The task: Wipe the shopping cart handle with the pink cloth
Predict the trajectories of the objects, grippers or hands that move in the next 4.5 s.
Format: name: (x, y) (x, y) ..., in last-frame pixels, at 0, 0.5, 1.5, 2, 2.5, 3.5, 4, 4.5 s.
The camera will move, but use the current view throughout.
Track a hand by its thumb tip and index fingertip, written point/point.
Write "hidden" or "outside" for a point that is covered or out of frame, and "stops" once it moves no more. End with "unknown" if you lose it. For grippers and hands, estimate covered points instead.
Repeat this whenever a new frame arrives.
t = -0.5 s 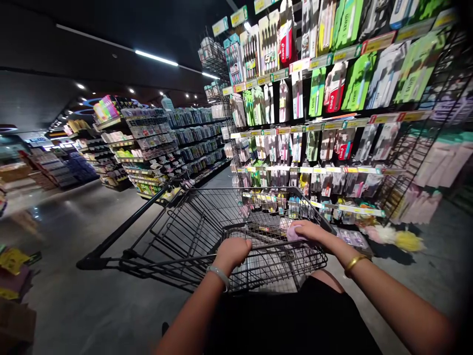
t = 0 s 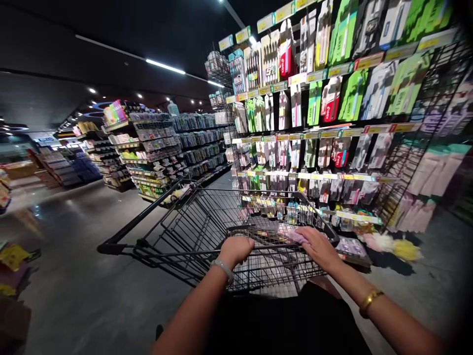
black wire shopping cart: (223, 237) (217, 237) (224, 233) (231, 227) stops
pink cloth: (297, 237) (270, 241) (305, 243) (300, 258) (286, 265) (317, 258) (318, 263) hidden
left hand: (250, 242)/(246, 262) (248, 241)/(242, 261) (284, 238)/(268, 254) stops
right hand: (304, 243)/(294, 233) (283, 250)/(270, 238) (311, 260)/(298, 245) (303, 263)/(298, 252) (292, 270)/(283, 260) (318, 262)/(320, 251) (319, 257)/(324, 253) unknown

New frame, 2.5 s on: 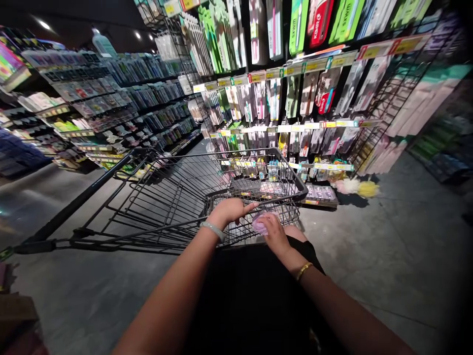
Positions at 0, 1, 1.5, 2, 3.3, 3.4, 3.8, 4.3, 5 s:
black wire shopping cart: (197, 199) (197, 199) (196, 198) (198, 199) (200, 203) (200, 202) (195, 203) (190, 205) (178, 203)
pink cloth: (261, 225) (291, 214) (292, 217) hidden hidden hidden (249, 237) (247, 204) (254, 207)
left hand: (260, 203)/(241, 221) (259, 204)/(241, 222) (259, 204)/(241, 222) (259, 204)/(241, 221) (260, 205)/(241, 223) (260, 205)/(240, 223) (259, 204)/(239, 221) (247, 203)/(237, 218) (218, 204)/(211, 214)
right hand: (267, 228)/(258, 221) (292, 217)/(294, 207) (293, 212)/(298, 207) unknown

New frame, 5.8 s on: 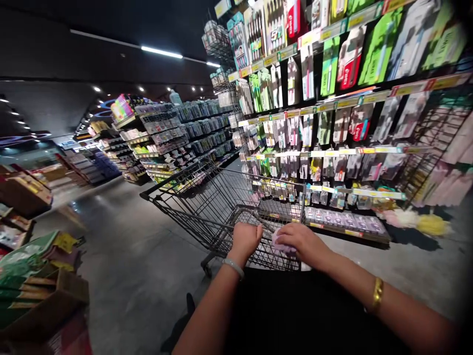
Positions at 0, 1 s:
pink cloth: (282, 241) (294, 240)
left hand: (262, 225)/(255, 234) (290, 262)/(278, 263)
right hand: (293, 239)/(280, 239) (304, 242)/(288, 236)

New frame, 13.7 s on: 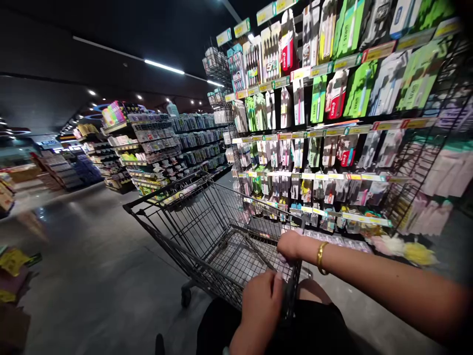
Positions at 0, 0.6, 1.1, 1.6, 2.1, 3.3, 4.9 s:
black wire shopping cart: (223, 239) (227, 240) (225, 236) (225, 230) (225, 229) (227, 230) (219, 231)
pink cloth: (282, 252) (286, 248) (287, 246) (288, 233) (282, 248) (280, 260) (281, 279)
left hand: (278, 274)/(281, 286) (290, 289)/(280, 284) (297, 290)/(284, 293) (294, 284)/(282, 289) (289, 278)/(277, 283) (273, 279)/(267, 262) (268, 277)/(263, 279)
right hand: (293, 264)/(289, 261) (278, 252)/(286, 254) (289, 248)/(290, 252) (290, 236)/(289, 241) (281, 251)/(280, 249) (275, 268)/(276, 263) (283, 262)/(285, 257)

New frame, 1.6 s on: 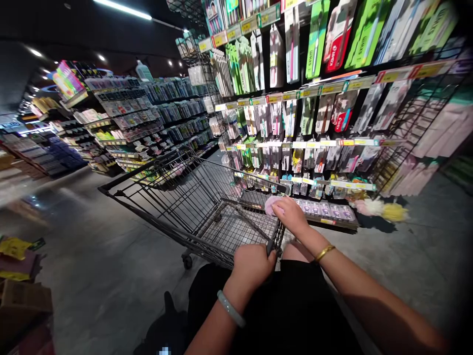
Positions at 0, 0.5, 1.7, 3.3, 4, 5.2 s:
pink cloth: (271, 205) (265, 219) (263, 231) (265, 246) (258, 261) hidden
left hand: (274, 251)/(263, 255) (270, 246)/(259, 250) (254, 248)/(250, 233) (250, 247)/(246, 248) stops
right hand: (273, 207)/(272, 212) (263, 222)/(263, 221) (257, 238)/(259, 233) (266, 231)/(270, 227) (256, 257)/(260, 247) unknown

